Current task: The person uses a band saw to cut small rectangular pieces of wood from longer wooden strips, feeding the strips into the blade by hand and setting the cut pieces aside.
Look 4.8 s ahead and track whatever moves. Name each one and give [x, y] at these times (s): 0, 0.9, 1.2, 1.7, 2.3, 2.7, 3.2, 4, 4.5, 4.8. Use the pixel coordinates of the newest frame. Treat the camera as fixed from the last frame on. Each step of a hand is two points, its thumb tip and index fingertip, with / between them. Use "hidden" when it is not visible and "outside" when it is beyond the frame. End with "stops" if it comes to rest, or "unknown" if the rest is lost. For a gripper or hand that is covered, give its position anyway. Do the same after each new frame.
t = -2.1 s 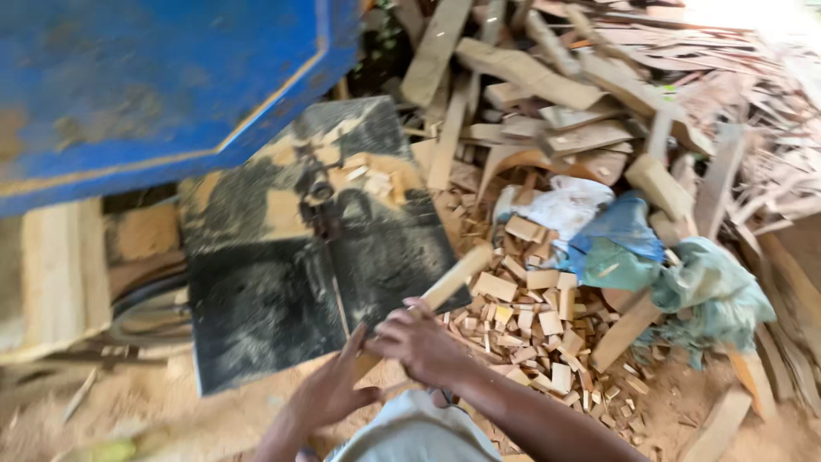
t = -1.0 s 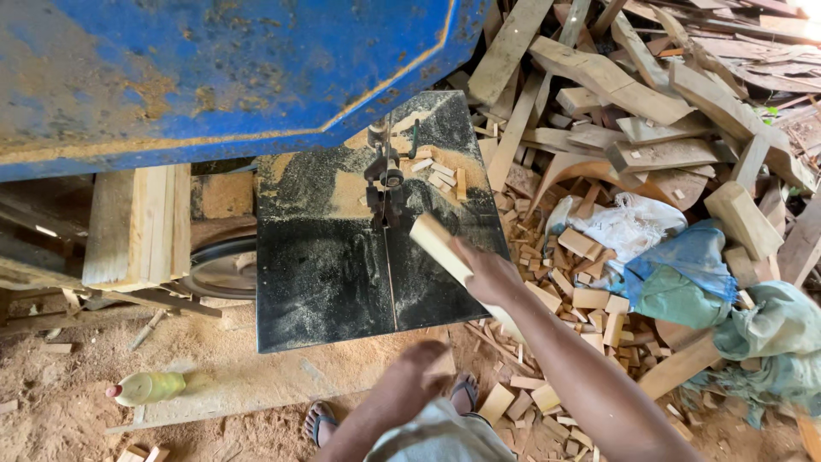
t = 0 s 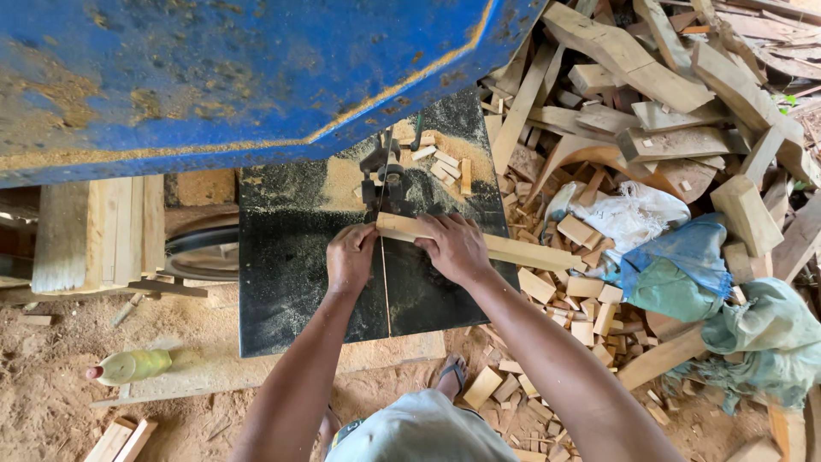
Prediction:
long pale wooden strip: [480, 244] [476, 231] [477, 227] [478, 225] [477, 222] [474, 220] [473, 220] [507, 288] [436, 371] [403, 350]
left hand: [374, 231]/[373, 225] [374, 225]/[373, 219] [375, 225]/[373, 218] [375, 225]/[374, 222] [375, 223]/[372, 221] [373, 221]/[372, 218] [372, 218]/[370, 216] [278, 294]/[280, 288] [453, 390]/[452, 359] [424, 428]/[409, 383]
right hand: [417, 241]/[422, 215] [415, 233]/[421, 209] [416, 230]/[420, 208] [417, 229]/[420, 207] [417, 227]/[419, 206] [418, 224]/[419, 204] [417, 221]/[419, 200] [453, 279]/[452, 243] [401, 326]/[421, 284] [370, 291]/[402, 252]

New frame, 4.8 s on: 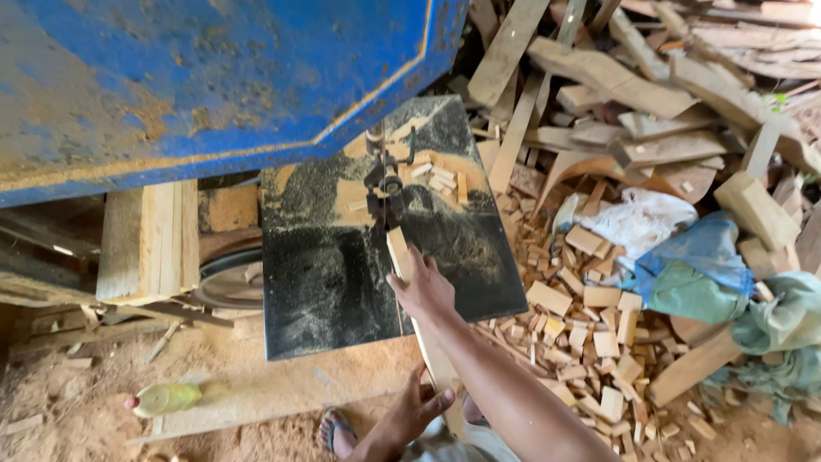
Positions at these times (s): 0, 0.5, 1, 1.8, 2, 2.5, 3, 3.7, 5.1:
long pale wooden strip: [423, 327] [381, 305] [381, 297] [384, 292] stops
left hand: [448, 392]/[431, 361] [390, 391]/[358, 347] [377, 389]/[360, 336] [384, 385]/[363, 330] [388, 387]/[368, 334] [397, 387]/[374, 337] stops
right hand: [390, 277]/[414, 244] [368, 289]/[399, 251] [368, 283]/[396, 245] [372, 279]/[399, 242] [374, 280]/[400, 241] stops

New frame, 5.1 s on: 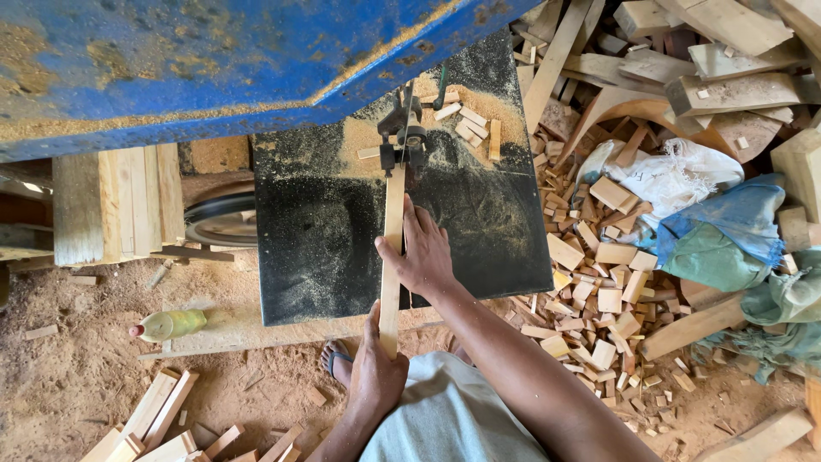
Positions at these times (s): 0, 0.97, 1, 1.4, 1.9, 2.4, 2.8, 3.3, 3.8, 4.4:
long pale wooden strip: [393, 259] [399, 265] [399, 265] [404, 265] stops
left hand: [391, 361]/[369, 303] [393, 369]/[375, 309] [393, 368]/[376, 308] [418, 360]/[383, 306] [429, 362]/[392, 305] [427, 358]/[392, 302] [423, 361]/[392, 303] stops
right hand: [380, 241]/[410, 194] [387, 248]/[422, 203] [388, 247]/[421, 203] [393, 249]/[420, 201] stops

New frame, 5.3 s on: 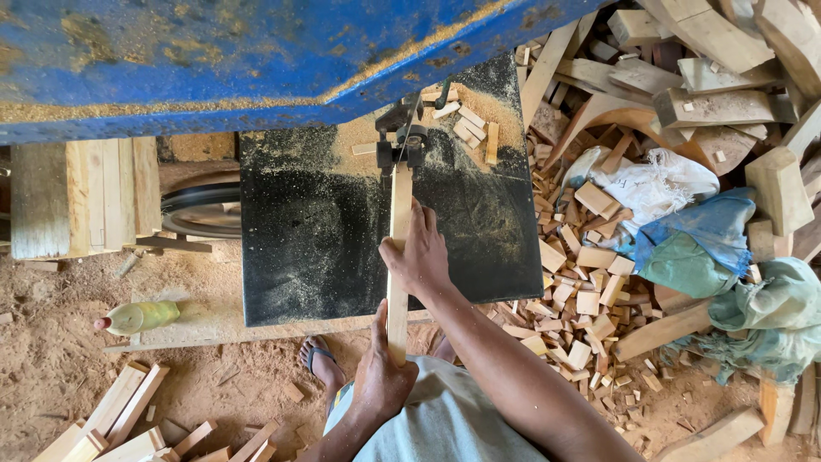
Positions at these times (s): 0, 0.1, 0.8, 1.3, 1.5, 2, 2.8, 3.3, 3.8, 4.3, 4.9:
left hand: [402, 362]/[376, 301] [404, 363]/[377, 299] [391, 365]/[370, 297] stops

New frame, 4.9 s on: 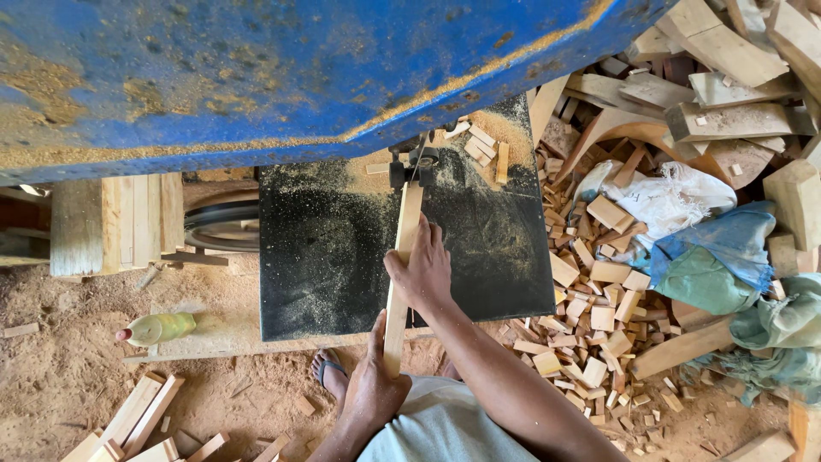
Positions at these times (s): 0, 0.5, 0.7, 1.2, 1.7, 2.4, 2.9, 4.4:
long pale wooden strip: [402, 278] [404, 293] [418, 310] [406, 373] [323, 339] [301, 212] [296, 193] [294, 187]
left hand: [395, 378]/[373, 312] [391, 399]/[378, 326] [378, 417]/[369, 347] [392, 395]/[362, 340] [349, 341]/[349, 301] [353, 225]/[347, 208] [349, 206]/[344, 190] [349, 199]/[344, 183]
right hand: [393, 255]/[424, 215] [387, 266]/[428, 226] [412, 309]/[448, 262] [385, 434]/[421, 354] [464, 311]/[483, 272] [481, 281]/[490, 260] stops

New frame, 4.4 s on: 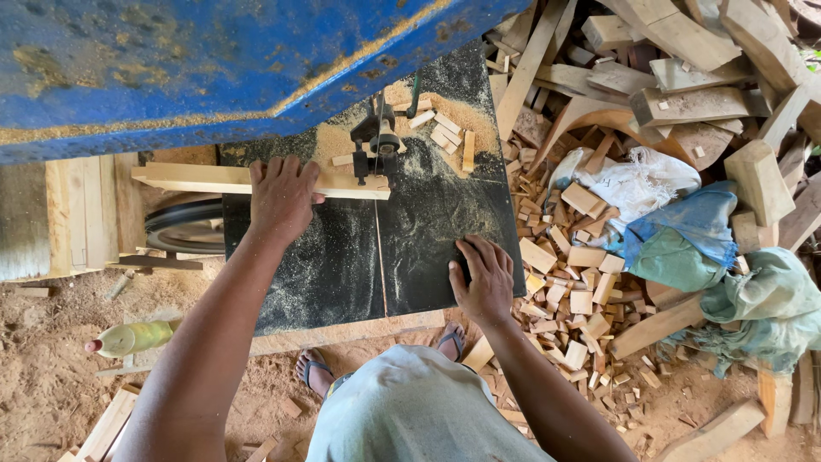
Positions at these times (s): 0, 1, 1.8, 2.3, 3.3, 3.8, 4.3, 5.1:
long pale wooden strip: [260, 181] [272, 216] [455, 331] [479, 272] [472, 214] stops
left hand: [319, 191]/[312, 175] [333, 225]/[324, 215] [432, 387]/[397, 324] [349, 273]/[343, 249] [362, 192]/[360, 185] stops
right hand: [455, 262]/[462, 240] [455, 263]/[463, 240] [430, 421]/[429, 304] [420, 267]/[417, 234] [417, 210]/[409, 178] stops

